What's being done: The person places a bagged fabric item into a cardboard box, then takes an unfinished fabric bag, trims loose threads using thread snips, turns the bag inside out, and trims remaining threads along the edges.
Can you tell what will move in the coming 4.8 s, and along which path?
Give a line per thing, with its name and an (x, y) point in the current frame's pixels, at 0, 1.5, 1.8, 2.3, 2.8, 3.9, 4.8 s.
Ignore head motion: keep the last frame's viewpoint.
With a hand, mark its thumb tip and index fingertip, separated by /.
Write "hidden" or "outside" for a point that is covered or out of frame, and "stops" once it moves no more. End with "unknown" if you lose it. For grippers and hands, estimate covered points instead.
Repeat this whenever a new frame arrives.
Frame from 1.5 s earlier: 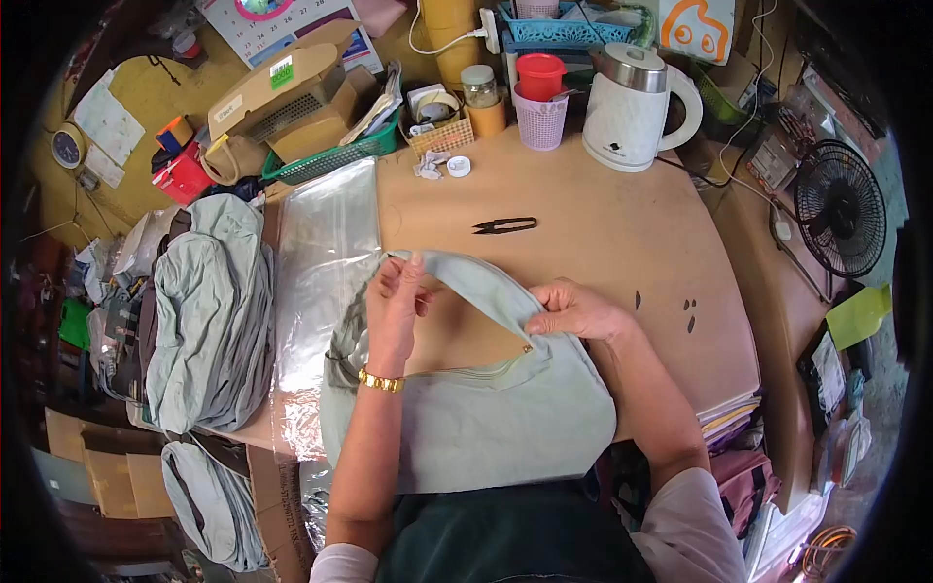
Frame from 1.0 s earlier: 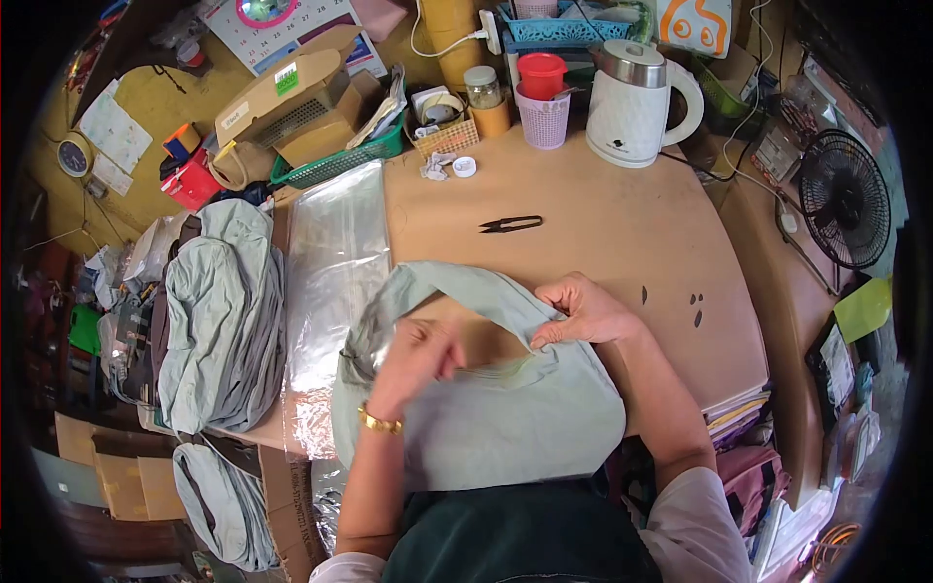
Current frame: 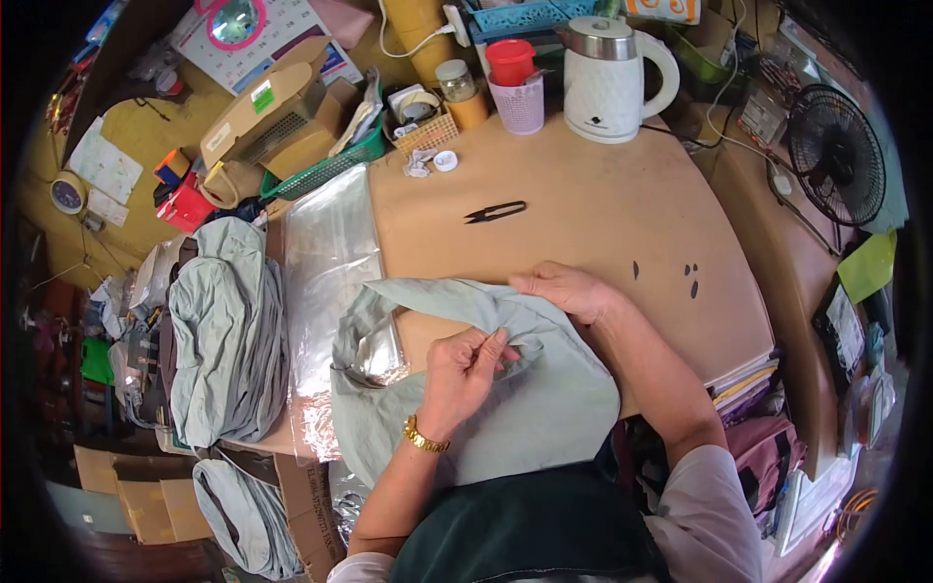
pale green fabric shoulder bag: (491, 401) (490, 405) (497, 405) (497, 341) (371, 339) (359, 356) (360, 355)
left hand: (504, 333)/(505, 355) (470, 317)/(495, 351) (513, 328)/(515, 361) (413, 336)/(404, 322) (453, 399)/(435, 399) (437, 397)/(410, 391) (421, 376)/(409, 393)
right hand: (511, 265)/(511, 288) (495, 287)/(522, 302) (499, 277)/(521, 296) (568, 205)/(556, 211) (449, 408)/(447, 395) (441, 354)/(447, 365) (442, 371)/(428, 375)

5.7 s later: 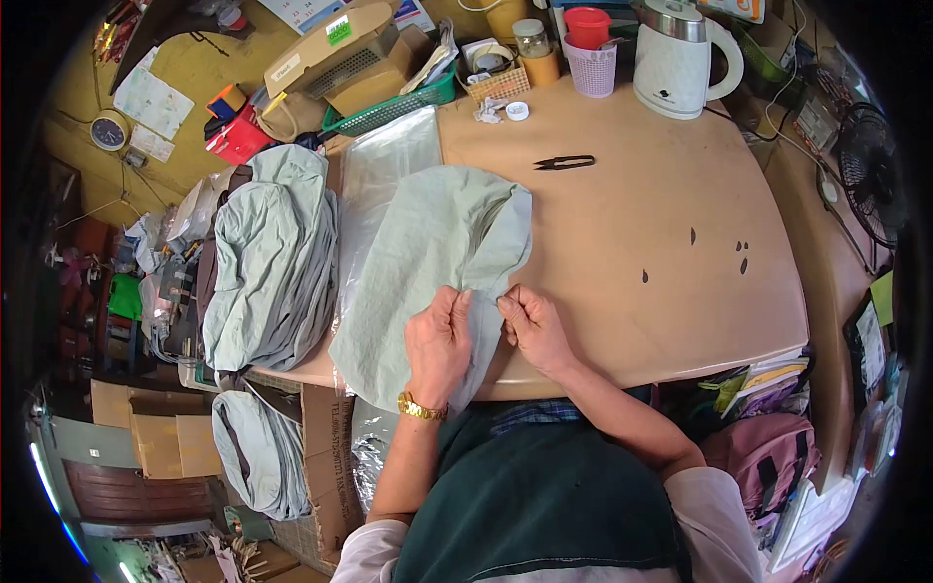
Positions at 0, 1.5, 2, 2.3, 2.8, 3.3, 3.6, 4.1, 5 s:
pale green fabric shoulder bag: (426, 273) (425, 275) (410, 290) (410, 293) (405, 306) (403, 303) (404, 302) (405, 298) (426, 295)
left hand: (468, 294)/(455, 314) (475, 281)/(473, 284) (485, 268)/(473, 264) (477, 266)/(471, 270) (489, 239)/(476, 248) (475, 225)/(468, 239) (481, 231)/(472, 240) (484, 231)/(469, 233) (515, 316)/(484, 281)
right hand: (498, 299)/(502, 317) (495, 309)/(486, 297) (479, 320)/(486, 312) (518, 283)/(521, 292) (494, 300)/(499, 313) (501, 248)/(507, 260) (509, 228)/(505, 247) (520, 228)/(511, 244) (514, 231)/(506, 233)

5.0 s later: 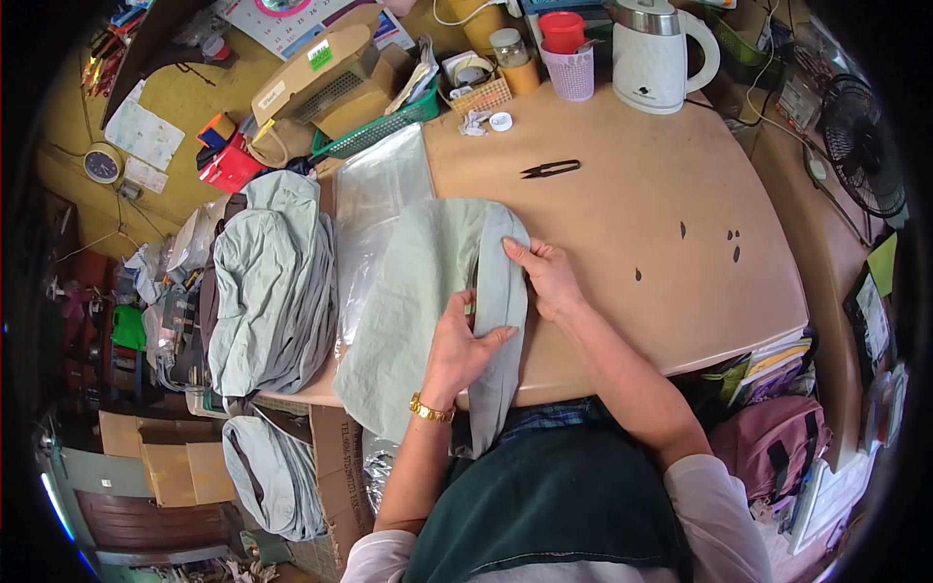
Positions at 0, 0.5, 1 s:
left hand: (511, 325)/(479, 292) (511, 351)/(491, 335) (496, 339)/(473, 343)

